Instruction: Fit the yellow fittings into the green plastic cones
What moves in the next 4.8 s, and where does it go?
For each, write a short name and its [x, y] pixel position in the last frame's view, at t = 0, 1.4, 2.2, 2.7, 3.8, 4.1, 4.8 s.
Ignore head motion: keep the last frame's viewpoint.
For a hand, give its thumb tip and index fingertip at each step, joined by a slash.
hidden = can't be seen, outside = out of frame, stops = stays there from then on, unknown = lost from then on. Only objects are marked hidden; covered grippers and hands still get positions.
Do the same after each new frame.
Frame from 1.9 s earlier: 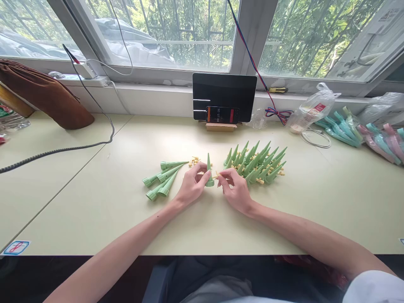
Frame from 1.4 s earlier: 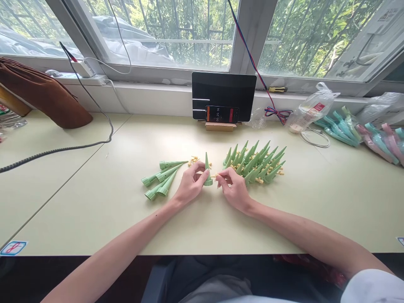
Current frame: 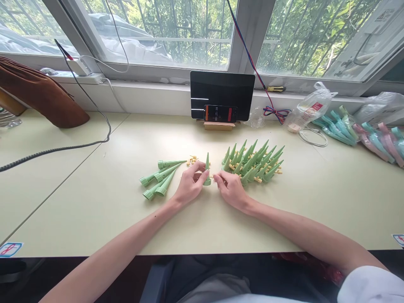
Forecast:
right hand: [215, 176]/[217, 186] [211, 180]/[212, 175] [213, 178]/[216, 184] [215, 176]/[223, 185] [214, 176]/[213, 179] [215, 177]/[214, 181] [217, 175]/[218, 184]

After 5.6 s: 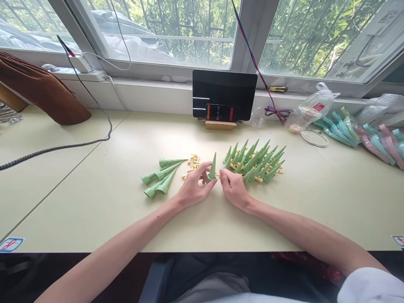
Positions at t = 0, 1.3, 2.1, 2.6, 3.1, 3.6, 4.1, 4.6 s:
right hand: [221, 171]/[225, 183] [219, 173]/[218, 178] [220, 173]/[222, 183] [220, 172]/[223, 185] [222, 172]/[225, 185] [221, 171]/[223, 184] [218, 173]/[218, 177] [219, 173]/[222, 182]

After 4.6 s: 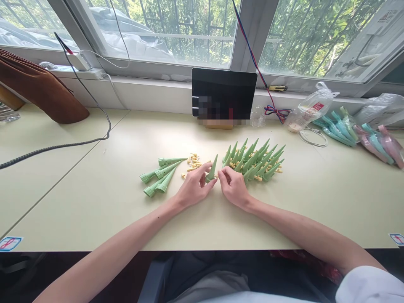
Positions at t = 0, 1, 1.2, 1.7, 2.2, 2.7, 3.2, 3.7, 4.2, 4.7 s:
left hand: [215, 180]/[216, 167] [216, 176]/[212, 163] [217, 178]/[215, 164] [216, 180]/[215, 164] [216, 181]/[216, 165] [217, 179]/[217, 167] [217, 173]/[214, 163] [215, 171]/[214, 164] [213, 174]/[216, 164] [215, 177]/[217, 164]
right hand: [219, 172]/[222, 181] [218, 172]/[215, 169] [219, 172]/[215, 171] [219, 170]/[219, 179] [220, 169]/[226, 181] [220, 170]/[223, 183] [216, 173]/[217, 175] [216, 175]/[216, 172] [217, 175]/[217, 175] [217, 177]/[221, 179]

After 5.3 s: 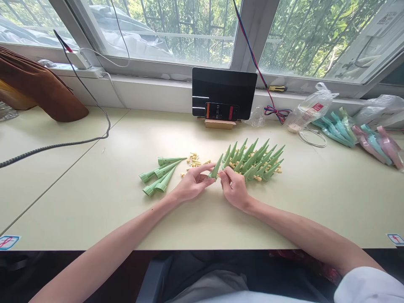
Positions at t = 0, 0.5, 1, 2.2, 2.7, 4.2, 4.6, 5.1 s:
green plastic cone: [217, 168] [218, 171] [214, 169] [211, 169] stops
left hand: [216, 180]/[220, 165] [217, 179]/[224, 169] [216, 179]/[221, 166] [219, 182]/[217, 168] [216, 177]/[216, 172] [219, 182]/[213, 166] stops
right hand: [221, 173]/[225, 183] [224, 169]/[225, 181] [221, 170]/[226, 183] [216, 172]/[218, 171] [215, 171]/[213, 169] [215, 172]/[214, 181] [217, 171]/[214, 177] [219, 170]/[216, 173]

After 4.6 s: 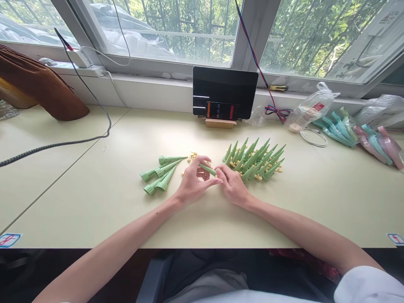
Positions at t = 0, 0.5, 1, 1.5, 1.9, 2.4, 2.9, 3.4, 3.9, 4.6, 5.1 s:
green plastic cone: [208, 169] [209, 170] [210, 171] [211, 173] [213, 175] [215, 175] [216, 177] [215, 181] stops
left hand: [222, 181]/[212, 163] [222, 180]/[211, 165] [219, 176]/[212, 170] [220, 177]/[210, 175] [220, 178]/[210, 177] [221, 179]/[216, 174] [222, 178]/[219, 163] [221, 179]/[221, 167] [221, 178]/[221, 170] [222, 180]/[217, 174] [221, 181]/[214, 177]
right hand: [218, 170]/[214, 176] [219, 169]/[216, 172] [220, 167]/[219, 171] [220, 168]/[219, 169] [220, 168]/[220, 167] [220, 169]/[220, 168] [220, 169]/[221, 167] [220, 169]/[222, 167] [220, 170]/[221, 166] stops

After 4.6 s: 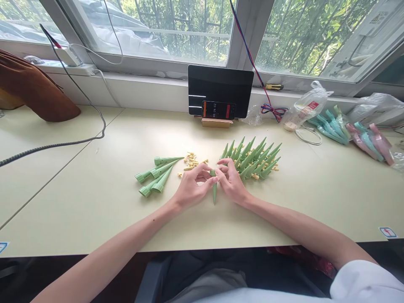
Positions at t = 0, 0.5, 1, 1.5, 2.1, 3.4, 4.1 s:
green plastic cone: [214, 183] [215, 183] [214, 182] [215, 179] [213, 177] [207, 180] [206, 179]
left hand: [219, 180]/[214, 174] [219, 182]/[211, 177] [217, 183]/[210, 178] [219, 189]/[212, 181] [218, 188]/[215, 172] [219, 188]/[211, 177] [217, 187]/[211, 176]
right hand: [217, 170]/[217, 166] [218, 170]/[216, 166] [218, 172]/[211, 167] [219, 175]/[209, 171] stops

